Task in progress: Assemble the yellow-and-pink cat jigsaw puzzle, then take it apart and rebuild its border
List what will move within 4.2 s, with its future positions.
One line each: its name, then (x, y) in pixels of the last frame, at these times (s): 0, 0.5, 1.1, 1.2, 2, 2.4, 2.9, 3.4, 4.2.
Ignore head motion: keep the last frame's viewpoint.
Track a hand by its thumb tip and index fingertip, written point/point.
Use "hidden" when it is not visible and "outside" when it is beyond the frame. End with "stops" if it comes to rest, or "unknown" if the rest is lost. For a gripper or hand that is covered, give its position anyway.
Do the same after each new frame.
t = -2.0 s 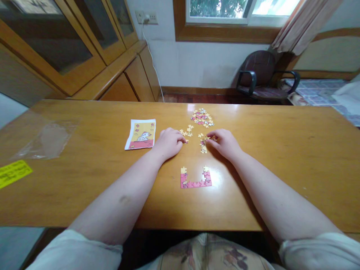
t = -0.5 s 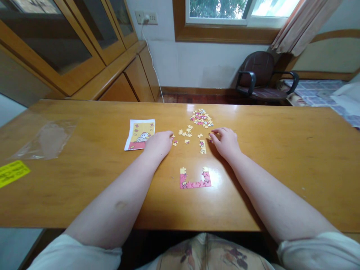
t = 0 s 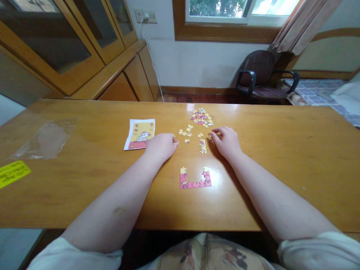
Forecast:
yellow jigsaw piece with pink patch: (175, 141) (187, 149) (187, 145) stops
left hand: (177, 144)/(173, 143) (186, 150)/(186, 149) (186, 146)/(185, 143) (186, 145)/(186, 143) (185, 145)/(184, 144) (184, 143)/(186, 142) (185, 145)/(187, 144) (180, 139)/(182, 137) (187, 143)/(188, 133)
right hand: (212, 133)/(211, 134) (216, 132)/(212, 133) (212, 132)/(211, 135) (212, 133)/(211, 135) (195, 159)/(190, 144) (197, 152)/(194, 139) (219, 129)/(214, 130) (219, 135)/(214, 135) (216, 135)/(212, 136)

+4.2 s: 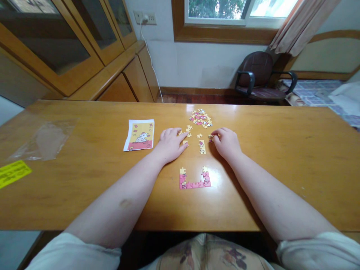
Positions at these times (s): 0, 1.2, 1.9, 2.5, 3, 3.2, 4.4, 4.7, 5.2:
yellow jigsaw edge piece: hidden hidden (171, 135) (171, 136) (177, 139) (183, 141) (185, 148) stops
pale yellow jigsaw piece: (188, 134) (186, 156) (184, 158) stops
left hand: (186, 144)/(187, 134) (187, 158)/(188, 156) (167, 135)/(170, 133) (172, 138)/(170, 138) (177, 139)/(175, 138) (183, 141)/(181, 140) (186, 149)/(183, 149) (185, 149)/(182, 148) (185, 147)/(185, 146)

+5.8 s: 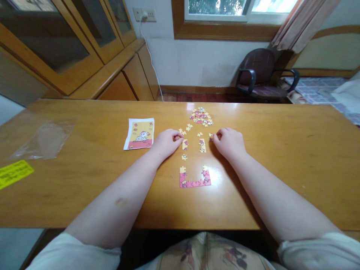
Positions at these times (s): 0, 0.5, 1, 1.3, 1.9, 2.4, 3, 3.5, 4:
yellow jigsaw edge piece: (211, 135) (211, 135) (211, 135) (211, 135) (211, 135) (211, 135) (196, 145) (194, 143) (188, 150)
left hand: (182, 139)/(183, 140) (180, 137)/(181, 138) (182, 139)/(183, 140) (182, 139)/(183, 140) (182, 139)/(182, 140) (182, 139)/(182, 139) (194, 146)/(194, 147) (192, 143)/(191, 144) (187, 144)/(186, 144)
right hand: (215, 135)/(218, 138) (216, 139)/(216, 139) (215, 140)/(214, 141) (215, 139)/(214, 141) (214, 134)/(211, 132) (213, 134)/(211, 134) (197, 146)/(198, 145) (199, 144)/(197, 144) (192, 151)/(192, 152)

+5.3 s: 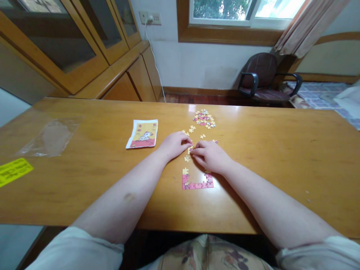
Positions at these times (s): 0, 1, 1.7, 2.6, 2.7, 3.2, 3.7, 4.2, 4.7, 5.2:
plain yellow jigsaw piece: (183, 131) (183, 131) (183, 131) (183, 131) (183, 131) (184, 133) (181, 135) (191, 139) (197, 146) (206, 154)
left hand: (191, 144)/(191, 145) (191, 144)/(191, 145) (191, 145)/(191, 145) (188, 143)/(187, 143) (188, 144)/(188, 141) (181, 136)/(182, 133) (180, 136)/(180, 134) (190, 141)/(189, 140) (196, 145)/(195, 143) (197, 148)/(199, 147)
right hand: (193, 155)/(190, 154) (193, 161)/(191, 161) (192, 158)/(190, 156) (211, 135)/(210, 139) (214, 133)/(213, 137) (218, 131)/(217, 136) (216, 132)/(215, 136) (208, 139)/(206, 139) (200, 149)/(199, 145) (208, 154)/(207, 152)

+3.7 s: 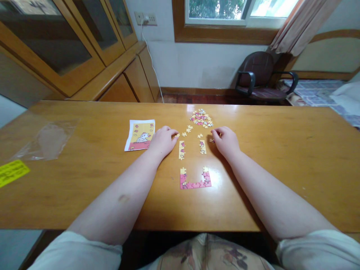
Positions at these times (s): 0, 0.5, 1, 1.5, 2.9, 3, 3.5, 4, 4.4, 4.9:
plain yellow jigsaw piece: (178, 135) (188, 139) (194, 146) (203, 153) (204, 156) (205, 155) (199, 152) (195, 144) (189, 137) (186, 138)
left hand: (177, 136)/(178, 134) (187, 141)/(187, 140) (193, 145)/(192, 143) (195, 148)/(196, 146) (197, 159)/(201, 154) (197, 158)/(202, 154) (197, 152)/(200, 147) (194, 145)/(195, 143) (189, 137)/(186, 136) (188, 136)/(185, 136)
right hand: (213, 131)/(212, 135) (205, 138)/(203, 139) (197, 149)/(196, 145) (206, 154)/(204, 152) (209, 156)/(207, 155) (210, 155)/(207, 154) (203, 154)/(201, 150) (200, 150)/(198, 143) (198, 145)/(197, 140) (191, 139)/(190, 139)

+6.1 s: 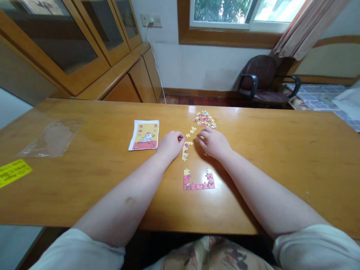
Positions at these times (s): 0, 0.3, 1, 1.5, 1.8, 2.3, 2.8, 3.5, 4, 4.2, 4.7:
yellow jigsaw piece with dark pattern: hidden (215, 142) (213, 141) (185, 162) (185, 161) (185, 162) (189, 158) (216, 159) (207, 163) stops
left hand: (183, 140)/(184, 141) (188, 144)/(188, 144) (186, 140)/(187, 141) (187, 152)/(192, 145) (187, 153)/(192, 146) (187, 153)/(192, 146) (188, 154)/(192, 147) (207, 165)/(204, 166) (225, 210)/(219, 182) stops
right hand: (198, 138)/(197, 138) (224, 136)/(221, 137) (215, 142)/(217, 143) (187, 162)/(190, 163) (186, 162)/(190, 162) (187, 162)/(190, 163) (192, 157)/(193, 158) (220, 159)/(213, 160) (208, 162)/(203, 162) stops

